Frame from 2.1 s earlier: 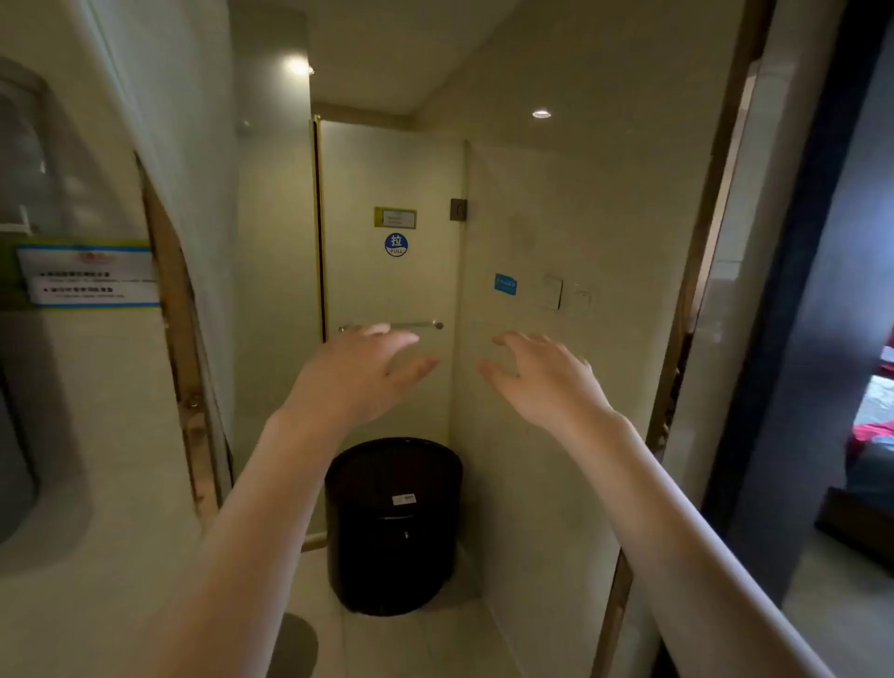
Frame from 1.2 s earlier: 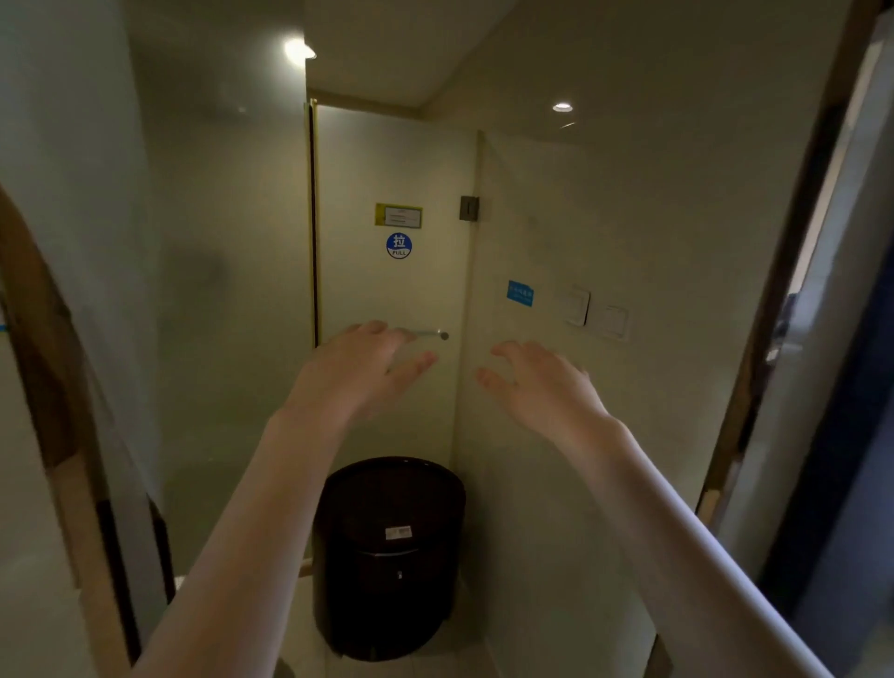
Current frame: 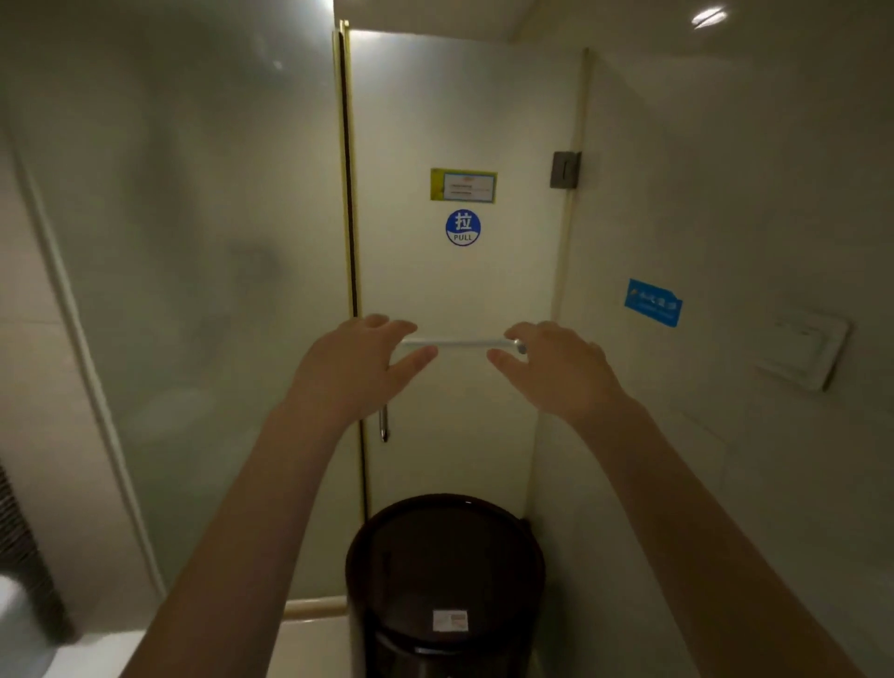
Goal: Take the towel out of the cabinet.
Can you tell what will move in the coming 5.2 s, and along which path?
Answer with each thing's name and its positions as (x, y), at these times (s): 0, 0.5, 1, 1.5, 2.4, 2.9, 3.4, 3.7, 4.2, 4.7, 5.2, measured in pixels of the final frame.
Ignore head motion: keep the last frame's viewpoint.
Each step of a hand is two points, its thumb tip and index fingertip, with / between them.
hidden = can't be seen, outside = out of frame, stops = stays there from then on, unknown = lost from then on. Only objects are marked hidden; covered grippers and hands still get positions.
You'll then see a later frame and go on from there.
dark wooden cabinet drawer: (447, 667) (447, 667) (447, 667) (447, 667) (447, 667) (441, 673) (443, 671) (447, 675) outside outside outside
left hand: (432, 346)/(416, 323) (428, 345)/(419, 329) (433, 419)/(426, 403) (423, 557)/(416, 533) (422, 644)/(418, 619) (418, 652)/(416, 627) (420, 650)/(416, 628) (421, 649)/(416, 628) (422, 652)/(416, 630) (422, 654)/(415, 630) (424, 658)/(400, 650)
right hand: (489, 346)/(506, 335) (465, 345)/(481, 336) (459, 422)/(472, 409) (455, 548)/(466, 530) (452, 643)/(461, 639) (447, 675)/outside outside outside outside outside (468, 664)/(486, 665)

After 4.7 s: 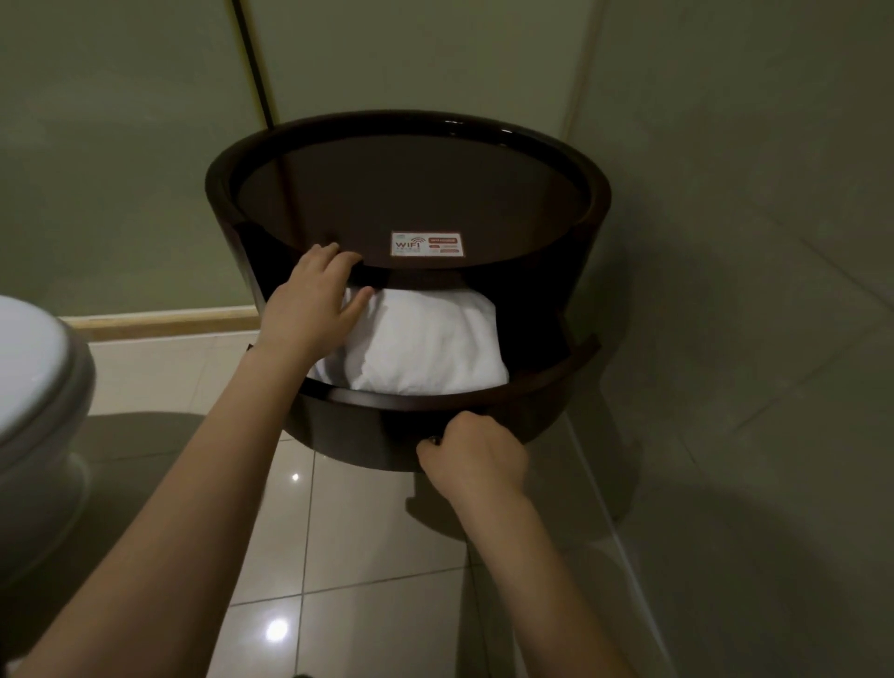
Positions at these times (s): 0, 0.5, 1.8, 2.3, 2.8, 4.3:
folded white towel: (416, 343) (415, 341) (419, 343) (425, 344) (426, 315) (427, 181)
left hand: (368, 285)/(353, 252) (372, 290)/(325, 290) (407, 299)/(372, 327) (406, 287)/(381, 309) (372, 219)/(371, 279) (404, 143)/(367, 122)
right hand: (430, 433)/(444, 452) (467, 291)/(502, 301) (431, 334)/(453, 339) (453, 306)/(450, 319) (464, 265)/(447, 273) (444, 160)/(459, 181)

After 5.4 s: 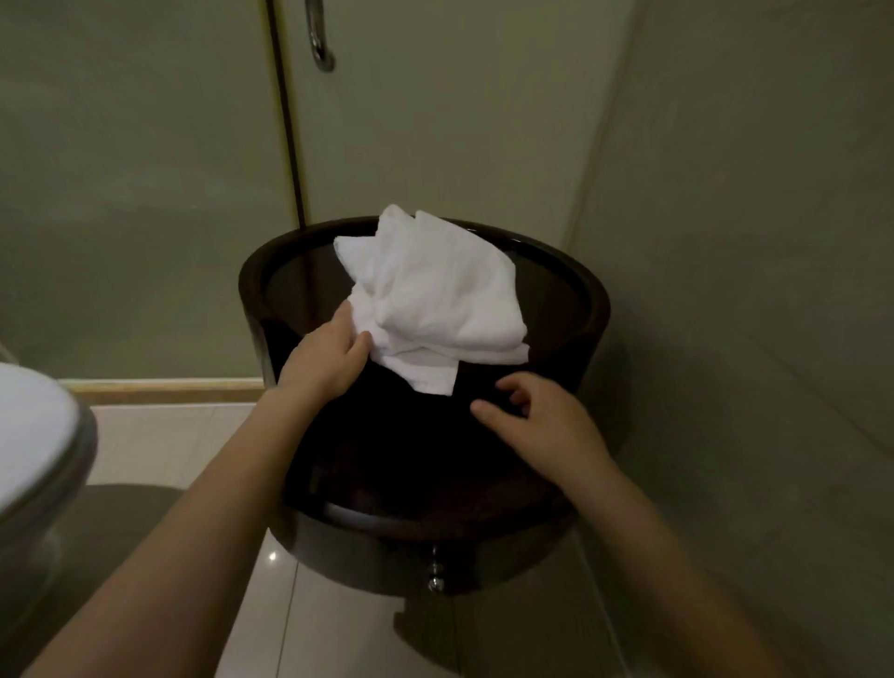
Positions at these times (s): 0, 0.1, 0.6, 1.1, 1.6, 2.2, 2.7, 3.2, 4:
dark wooden cabinet drawer: (433, 496) (433, 496) (433, 489) (429, 458) (427, 442) (427, 430) stops
left hand: (367, 332)/(352, 297) (368, 336)/(353, 307) (365, 340)/(357, 321) (367, 340)/(359, 317) (368, 337)/(356, 310) (367, 338)/(357, 311) (399, 251)/(369, 261) (422, 260)/(391, 258) (387, 227)/(371, 231)
right hand: (470, 401)/(494, 378) (444, 481)/(469, 436) (435, 514)/(443, 493) (437, 457)/(446, 442) (436, 424)/(466, 410) (437, 405)/(467, 406) (478, 254)/(489, 262) (467, 276)/(497, 298) (452, 249)/(444, 260)

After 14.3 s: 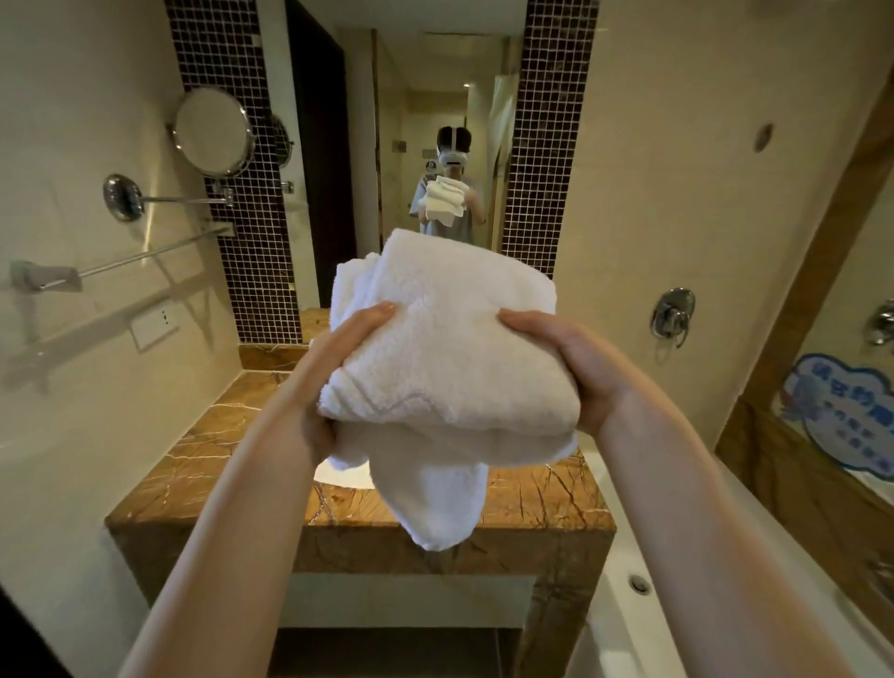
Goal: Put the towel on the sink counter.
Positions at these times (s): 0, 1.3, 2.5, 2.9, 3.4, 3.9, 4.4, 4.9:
folded white towel: (447, 366) (446, 269) (481, 251) (494, 264) (513, 304) (517, 351) (515, 380) (510, 394)
left hand: (393, 305)/(403, 317) (419, 234)/(423, 245) (460, 226)/(462, 232) (476, 246)/(480, 250) (495, 295)/(490, 297) (500, 346)/(491, 346) (500, 374)/(490, 378) (496, 389)/(486, 385)
right hand: (501, 320)/(473, 333) (474, 243)/(461, 246) (500, 233)/(492, 241) (512, 251)/(506, 256) (530, 298)/(523, 301) (530, 348)/(526, 350) (528, 377)/(524, 380) (523, 393)/(520, 397)

